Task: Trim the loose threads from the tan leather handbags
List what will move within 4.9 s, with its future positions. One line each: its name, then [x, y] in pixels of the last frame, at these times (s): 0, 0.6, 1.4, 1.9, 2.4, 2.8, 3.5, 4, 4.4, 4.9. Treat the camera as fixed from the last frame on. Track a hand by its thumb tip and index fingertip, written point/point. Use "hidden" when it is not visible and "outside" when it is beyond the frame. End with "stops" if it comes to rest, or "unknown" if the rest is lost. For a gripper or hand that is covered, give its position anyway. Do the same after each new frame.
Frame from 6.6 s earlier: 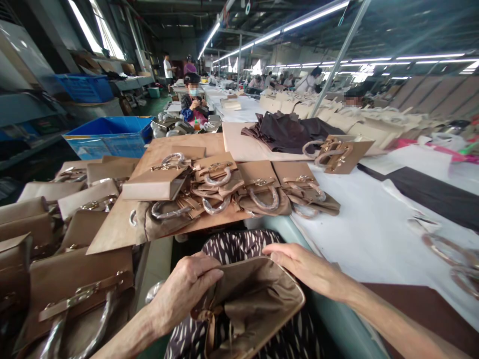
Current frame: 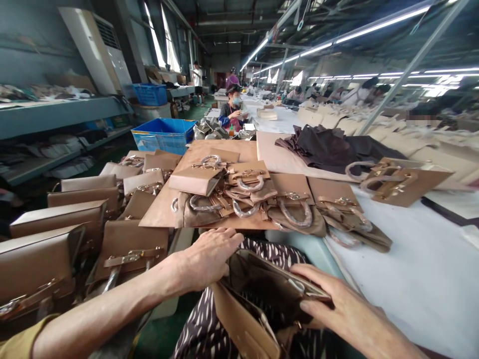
tan leather handbag: [263, 305] [279, 302] [281, 299] [281, 298] [281, 296] [276, 293] [280, 289] [278, 288] [278, 287] [281, 290]
left hand: [222, 267]/[240, 250] [272, 268]/[279, 274] [283, 281]/[279, 289] [277, 284]/[303, 277] [273, 285]/[294, 294] [273, 271]/[290, 286] [276, 265]/[286, 278] [276, 266]/[286, 278] [276, 264]/[290, 278] [281, 267]/[290, 280]
right hand: [308, 301]/[289, 270] [315, 282]/[298, 273] [310, 273]/[302, 272] [305, 274]/[298, 270] [306, 283]/[289, 257] [306, 264]/[306, 269] [306, 259]/[312, 266] [305, 256]/[294, 254] [302, 258]/[298, 266] [306, 262]/[303, 267]

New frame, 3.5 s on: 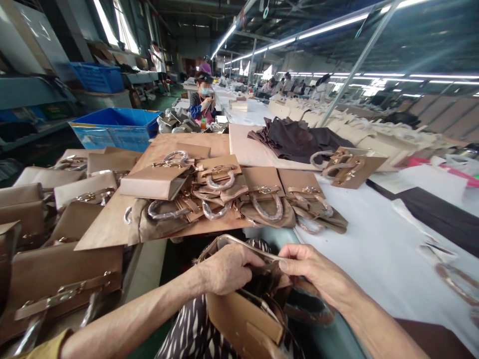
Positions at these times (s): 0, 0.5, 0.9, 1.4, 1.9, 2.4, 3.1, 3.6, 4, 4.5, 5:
tan leather handbag: [251, 304] [249, 301] [249, 299] [253, 301] [255, 302] [256, 300] [255, 299] [252, 295] [251, 291] stops
left hand: [246, 275]/[258, 288] [247, 275]/[258, 287] [247, 272]/[262, 285] [252, 275]/[262, 289] [253, 260]/[254, 271] [254, 254]/[255, 262] [246, 252]/[248, 261] [243, 248]/[245, 257] [241, 247]/[244, 254] [240, 246]/[243, 252] [246, 246]/[250, 242]
right hand: [277, 264]/[284, 269] [277, 258]/[266, 256] [273, 260]/[271, 269] [278, 263]/[276, 268] [281, 263]/[278, 275] [282, 263]/[279, 273] [276, 261]/[272, 271] [277, 259]/[273, 269] [277, 258]/[275, 272] [276, 260]/[274, 272] [279, 259]/[278, 273]

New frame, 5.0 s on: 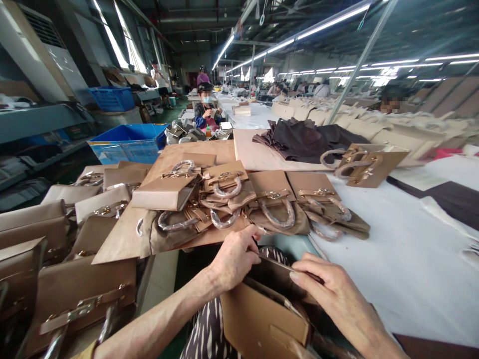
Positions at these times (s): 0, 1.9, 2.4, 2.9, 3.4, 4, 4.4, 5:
tan leather handbag: [266, 309] outside outside [244, 355] [241, 358] [238, 350] [233, 345] [236, 345]
left hand: [257, 259]/[261, 254] [194, 283]/[210, 289] [209, 297]/[229, 292] [215, 291]/[231, 285] [218, 289]/[232, 284] [214, 288]/[226, 277] [205, 285]/[220, 285] [208, 284]/[225, 282]

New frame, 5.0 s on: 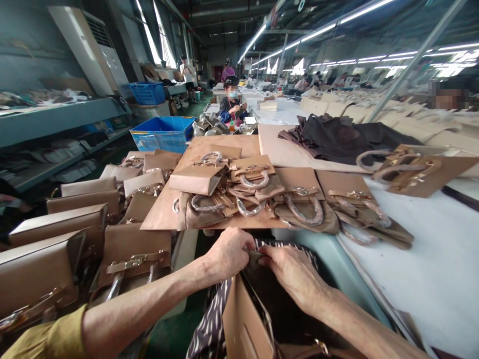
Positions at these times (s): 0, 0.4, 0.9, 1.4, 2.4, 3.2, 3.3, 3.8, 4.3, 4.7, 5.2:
tan leather handbag: [266, 311] [265, 311] [262, 307] [305, 293] [275, 305] [276, 316] stops
left hand: [241, 258]/[255, 260] [240, 257]/[255, 253] [249, 260]/[253, 253] [291, 332]/[283, 257] [251, 258]/[268, 251] [286, 276]/[284, 286] [287, 277]/[284, 288] [290, 277]/[285, 284] [285, 276]/[282, 285] [286, 273]/[281, 280] [287, 276]/[288, 284]
right hand: [266, 258]/[261, 266] [262, 258]/[259, 268] [252, 255]/[242, 253] [294, 232]/[292, 243] [306, 286]/[317, 302] [298, 278]/[303, 292] [298, 271]/[308, 293] [302, 272]/[320, 287] [302, 274]/[319, 294] [301, 272]/[317, 292] [300, 274]/[313, 299]

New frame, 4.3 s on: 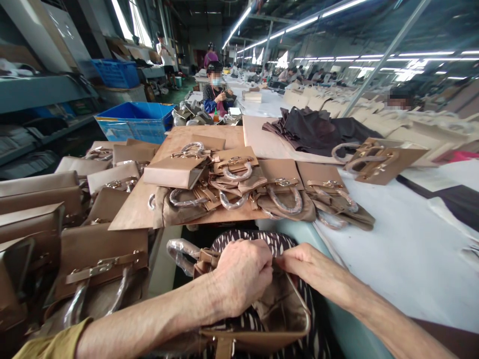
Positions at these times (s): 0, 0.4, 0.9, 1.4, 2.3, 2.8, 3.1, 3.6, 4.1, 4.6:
tan leather handbag: [254, 313] [255, 313] [256, 312] [253, 315] [280, 302] [290, 301] [290, 296] [292, 296] [292, 294] [292, 286]
left hand: [265, 267]/[263, 276] [266, 264]/[262, 271] [268, 267]/[269, 275] [269, 267]/[277, 272] [259, 265]/[269, 265] [278, 271]/[282, 265] [271, 259]/[274, 256] [264, 249]/[269, 253] [263, 250]/[270, 255] [261, 249]/[270, 236]
right hand: [282, 264]/[297, 282] [281, 263]/[295, 280] [280, 264]/[291, 287] [277, 278]/[281, 287] [297, 260]/[301, 277] [305, 262]/[321, 280] [306, 257]/[323, 275] [306, 267]/[320, 283] [303, 260]/[321, 277] [304, 255]/[325, 268]

